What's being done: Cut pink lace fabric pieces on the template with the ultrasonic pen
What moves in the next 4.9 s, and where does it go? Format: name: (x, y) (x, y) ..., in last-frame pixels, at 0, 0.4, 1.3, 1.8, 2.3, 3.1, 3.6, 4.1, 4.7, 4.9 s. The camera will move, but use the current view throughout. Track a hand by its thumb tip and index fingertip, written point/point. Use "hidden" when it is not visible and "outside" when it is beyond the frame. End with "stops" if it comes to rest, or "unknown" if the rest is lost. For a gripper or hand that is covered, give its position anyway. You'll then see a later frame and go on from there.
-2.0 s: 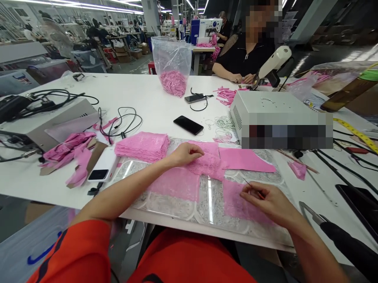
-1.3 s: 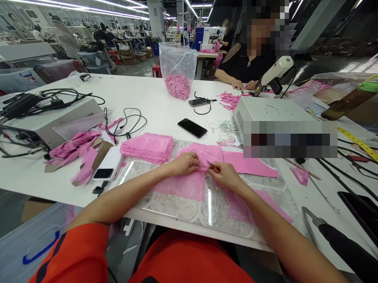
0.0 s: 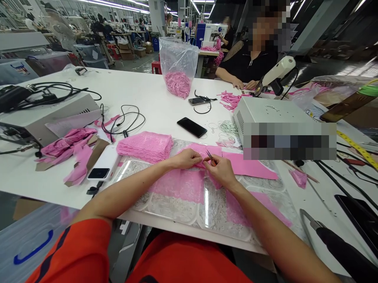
orange thread snips: (211, 157) (215, 156) (221, 155) (214, 137) (219, 135) (288, 171) (291, 174) (293, 178) stops
pink lace fabric piece: (205, 163) (207, 165) (208, 157) (197, 147) (202, 140) (200, 155) stops
plain pink fabric panel: (251, 167) (251, 167) (251, 167) (251, 167) (251, 167) (254, 164) (252, 164) (248, 162) (262, 199) (264, 206)
left hand: (201, 160)/(193, 163) (202, 160)/(193, 161) (204, 147)/(194, 150) (205, 129)/(198, 135) (200, 120)/(198, 128) (227, 166)/(228, 168) (229, 165)/(227, 169) (231, 159)/(230, 163) (241, 196)/(237, 199) (238, 204)/(235, 209)
right hand: (205, 161)/(204, 162) (205, 158)/(207, 161) (219, 159)/(218, 161) (201, 140)/(208, 140) (215, 137)/(213, 139) (288, 176)/(288, 172) (274, 168)/(267, 163) (249, 170)/(246, 165) (281, 210)/(268, 204) (285, 227)/(270, 217)

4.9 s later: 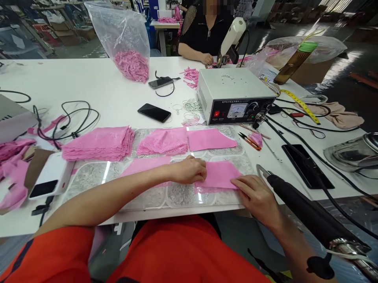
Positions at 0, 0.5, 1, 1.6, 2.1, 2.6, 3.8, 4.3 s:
plain pink fabric panel: (220, 174) (219, 175) (219, 176) (214, 171) (206, 173) (135, 183) (142, 175) (144, 165)
left hand: (202, 179)/(199, 184) (198, 192)/(198, 188) (199, 184)/(198, 189) (196, 176)/(199, 179) (192, 176)/(198, 180) (135, 153)/(143, 164) (127, 182)/(135, 175) (194, 181)/(205, 178)
right hand: (241, 186)/(229, 181) (245, 188)/(232, 182) (245, 191)/(234, 182) (228, 179)/(222, 175) (225, 161)/(214, 155) (139, 174)/(129, 179) (170, 177)/(164, 178) (253, 178)/(247, 173)

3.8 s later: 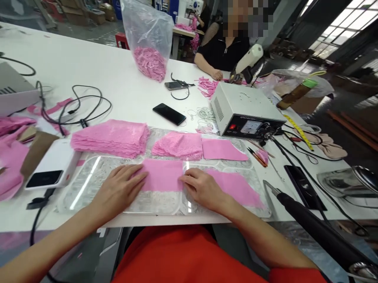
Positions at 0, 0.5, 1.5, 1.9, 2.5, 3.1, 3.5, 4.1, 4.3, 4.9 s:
plain pink fabric panel: (159, 175) (160, 164) stops
left hand: (143, 181)/(149, 174) (212, 190)/(221, 187) (220, 193)/(230, 186) (219, 194)/(228, 187) (232, 200)/(241, 194) (247, 206)/(257, 198) (246, 209)/(258, 203) (241, 206)/(252, 199) (243, 207)/(251, 200) (248, 206)/(258, 201)
right hand: (188, 182)/(181, 182) (267, 193)/(260, 187) (265, 197)/(258, 194) (268, 201)/(262, 194) (266, 200)/(263, 196) (268, 201)/(263, 199) (268, 197)/(264, 199) stops

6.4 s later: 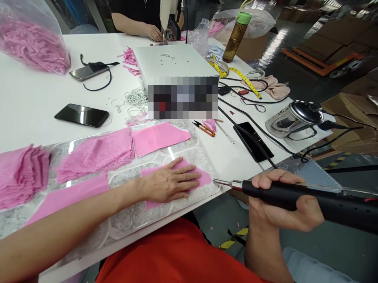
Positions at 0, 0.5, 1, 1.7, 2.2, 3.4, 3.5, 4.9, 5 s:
black ultrasonic pen: (307, 202) (303, 198) (302, 198) (279, 200) hidden hidden hidden hidden hidden
left hand: (188, 196)/(199, 185) (189, 196)/(200, 185) (188, 196)/(200, 186) (170, 192)/(185, 185) (146, 208)/(161, 197) (147, 207)/(160, 197) (147, 207)/(161, 197) (86, 237)/(102, 215) (85, 236)/(102, 215)
right hand: (303, 197)/(281, 182) (290, 192)/(275, 179) (288, 192)/(274, 180) (291, 195)/(275, 182) unknown

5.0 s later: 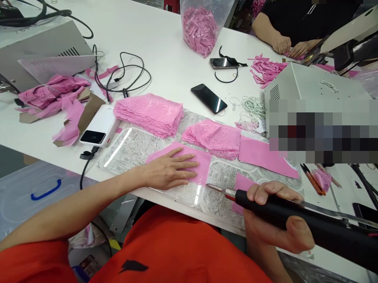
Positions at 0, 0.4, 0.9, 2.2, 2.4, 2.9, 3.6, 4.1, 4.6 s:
black ultrasonic pen: (307, 225) (303, 224) (299, 223) (203, 184) (189, 181) (176, 176) (224, 152) (219, 144) (219, 144)
left hand: (186, 183)/(197, 177) (187, 185)/(197, 177) (186, 184)/(196, 176) (137, 161)/(160, 161) (137, 161)/(159, 161) (138, 160)/(160, 161) (146, 162)/(162, 160) (158, 168)/(169, 162) (153, 168)/(166, 163)
right hand: (290, 217)/(276, 197) (285, 217)/(274, 196) (280, 214)/(271, 201) (189, 176)/(187, 162) (173, 172)/(173, 158) (162, 171)/(162, 157) (205, 143)/(208, 137) (202, 137)/(205, 131) (201, 136)/(204, 133)

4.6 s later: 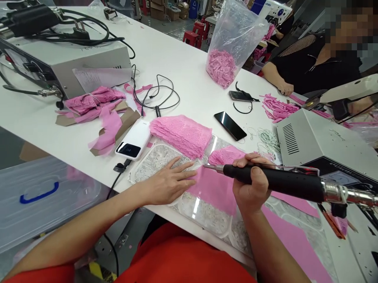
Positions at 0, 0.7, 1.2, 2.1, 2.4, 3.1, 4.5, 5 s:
black ultrasonic pen: (275, 180) (267, 182) (262, 185) (244, 189) (253, 186) (301, 190) (319, 197) (349, 208)
left hand: (186, 188)/(196, 184) (172, 193)/(185, 188) (167, 195)/(181, 191) (165, 197)/(179, 195) (163, 195)/(180, 193) (193, 184)/(202, 177) (191, 182)/(203, 178) (198, 193)/(210, 189)
right hand: (252, 168)/(254, 165) (246, 172)/(246, 169) (240, 174)/(240, 171) (223, 180)/(222, 174) (233, 177)/(233, 168) (276, 175)/(277, 171) (292, 182)/(292, 179) (312, 188)/(313, 185)

